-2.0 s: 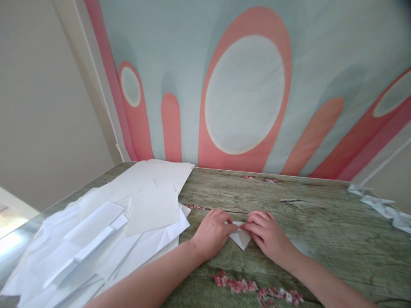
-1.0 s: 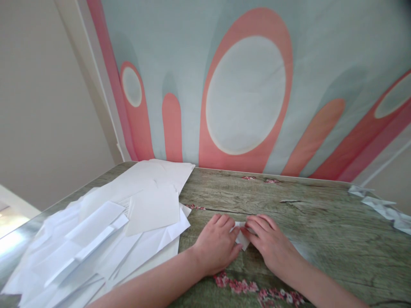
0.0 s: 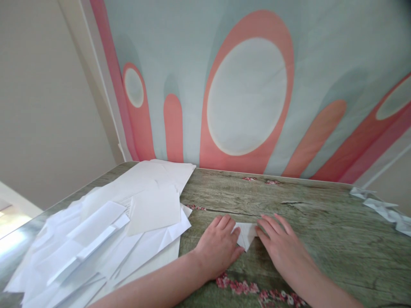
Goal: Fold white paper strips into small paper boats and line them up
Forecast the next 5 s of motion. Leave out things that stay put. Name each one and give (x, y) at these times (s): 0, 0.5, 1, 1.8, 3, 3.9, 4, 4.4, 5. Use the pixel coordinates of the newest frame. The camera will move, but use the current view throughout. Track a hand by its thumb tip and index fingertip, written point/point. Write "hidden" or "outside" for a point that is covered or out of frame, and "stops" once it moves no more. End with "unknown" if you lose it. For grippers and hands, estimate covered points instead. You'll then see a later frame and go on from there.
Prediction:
left hand: (246, 251)/(241, 232) (245, 251)/(240, 231) (238, 249)/(228, 231) (234, 242)/(228, 240) (231, 229)/(232, 222) (235, 235)/(240, 228) (234, 236)/(239, 232) (237, 236)/(237, 236) (235, 232)/(235, 235)
right hand: (266, 236)/(256, 230) (256, 239)/(245, 230) (255, 239)/(245, 230) (262, 224)/(254, 218) (257, 242)/(266, 244) (254, 238)/(249, 238) (254, 239)/(249, 240) (252, 237)/(249, 240) (256, 238)/(255, 241)

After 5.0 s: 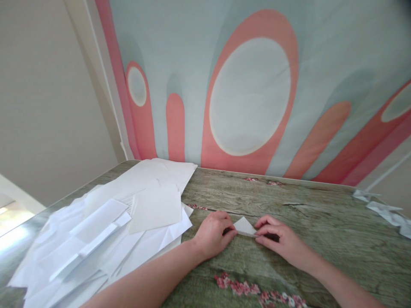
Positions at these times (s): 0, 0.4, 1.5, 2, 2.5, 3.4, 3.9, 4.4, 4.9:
small white folded paper triangle: (244, 228) (245, 228) (245, 227) (244, 226) (244, 224) (245, 224) (244, 223) (245, 223) (241, 218)
left hand: (236, 233)/(236, 235) (236, 231)/(235, 234) (237, 232)/(242, 224) (239, 228)/(238, 231) (254, 260)/(253, 227) (255, 268)/(251, 228) (252, 268)/(251, 230) (253, 265)/(251, 230) (252, 258)/(248, 225)
right hand: (258, 239)/(257, 242) (259, 238)/(260, 245) (256, 229)/(261, 237) (255, 227)/(259, 234) (255, 226)/(259, 233) (257, 226)/(260, 232) (257, 226)/(260, 232) (256, 226)/(258, 230) (261, 234)/(247, 227)

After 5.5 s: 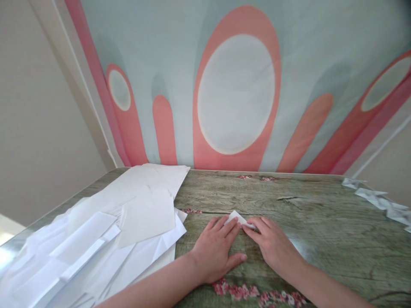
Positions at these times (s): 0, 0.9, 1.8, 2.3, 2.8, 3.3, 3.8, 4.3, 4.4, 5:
left hand: (248, 259)/(244, 226) (249, 258)/(243, 227) (247, 258)/(243, 227) (247, 258)/(243, 227) (247, 255)/(243, 227) (245, 255)/(236, 227) (238, 256)/(223, 230) (239, 249)/(230, 224) (241, 250)/(236, 225) (242, 251)/(235, 227)
right hand: (251, 236)/(242, 228) (257, 237)/(249, 231) (262, 236)/(258, 236) (265, 230)/(251, 223) (255, 235)/(247, 231) stops

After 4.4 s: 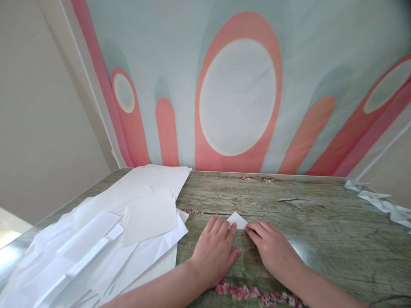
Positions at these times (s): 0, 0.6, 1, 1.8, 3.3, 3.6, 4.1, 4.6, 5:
left hand: (242, 251)/(238, 226) (244, 252)/(236, 228) (235, 245)/(224, 228) (227, 234)/(222, 234) (238, 230)/(243, 215) (236, 225)/(242, 214) (241, 223)/(244, 222) (247, 227)/(247, 226) (250, 228)/(251, 226)
right hand: (254, 238)/(245, 233) (255, 237)/(245, 231) (261, 237)/(254, 237) (262, 233)/(255, 240) (256, 229)/(252, 224) (258, 227)/(257, 220) (263, 223)/(261, 223) (262, 227)/(259, 226) (263, 229)/(259, 226)

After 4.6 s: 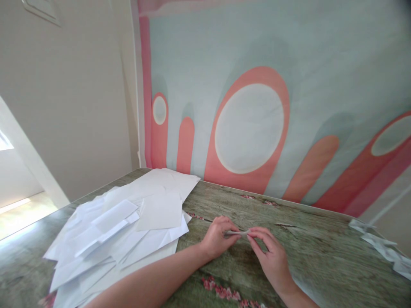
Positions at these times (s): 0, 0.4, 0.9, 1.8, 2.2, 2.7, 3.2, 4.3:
small white folded paper triangle: (236, 233) (237, 234) (237, 233) (239, 230) (239, 222) (242, 219) stops
left hand: (240, 236)/(240, 236) (242, 237)/(243, 237) (242, 237)/(246, 236) (240, 234)/(243, 231) (233, 224)/(228, 211) (227, 217)/(228, 214) (227, 217)/(228, 214) (230, 219)/(229, 221)
right hand: (252, 239)/(250, 237) (253, 240)/(250, 237) (252, 240)/(249, 236) (249, 238)/(246, 240) (251, 233)/(250, 236) (253, 231)/(251, 235) (252, 233)/(251, 236) (255, 230)/(252, 230)

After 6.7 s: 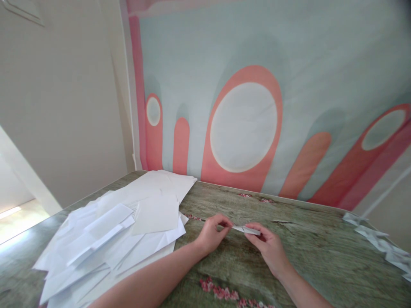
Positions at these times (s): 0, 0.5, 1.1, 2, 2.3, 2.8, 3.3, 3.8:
small white folded paper triangle: (245, 229) (241, 234) (238, 226) (235, 223) (235, 223) stops
left hand: (229, 229)/(232, 229) (230, 233)/(238, 232) (235, 228)/(232, 228) (229, 217)/(225, 213) (243, 234)/(241, 232) (238, 228)/(238, 225) (242, 236)/(237, 223) (242, 237)/(237, 223)
right hand: (247, 234)/(245, 229) (246, 236)/(243, 236) (247, 233)/(245, 229) (245, 237)/(244, 236) (245, 238)/(241, 237) (246, 240)/(242, 226) (244, 237)/(240, 236) (244, 238)/(238, 235)

